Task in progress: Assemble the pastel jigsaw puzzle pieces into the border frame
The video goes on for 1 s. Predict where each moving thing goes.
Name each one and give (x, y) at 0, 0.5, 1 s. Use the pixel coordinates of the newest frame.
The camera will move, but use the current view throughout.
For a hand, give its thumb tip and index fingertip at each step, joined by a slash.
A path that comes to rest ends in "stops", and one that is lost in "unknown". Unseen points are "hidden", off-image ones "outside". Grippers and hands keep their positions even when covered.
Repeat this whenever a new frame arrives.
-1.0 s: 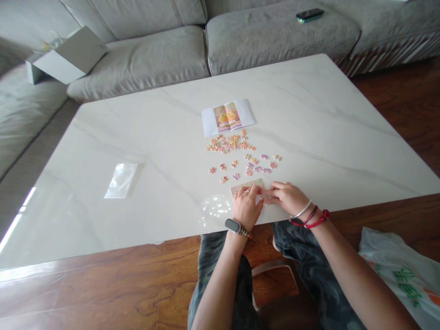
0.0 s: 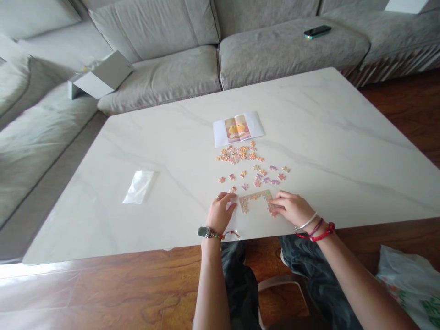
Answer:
right hand: (272, 208)/(269, 206) (274, 208)/(269, 204) (288, 193)/(283, 190)

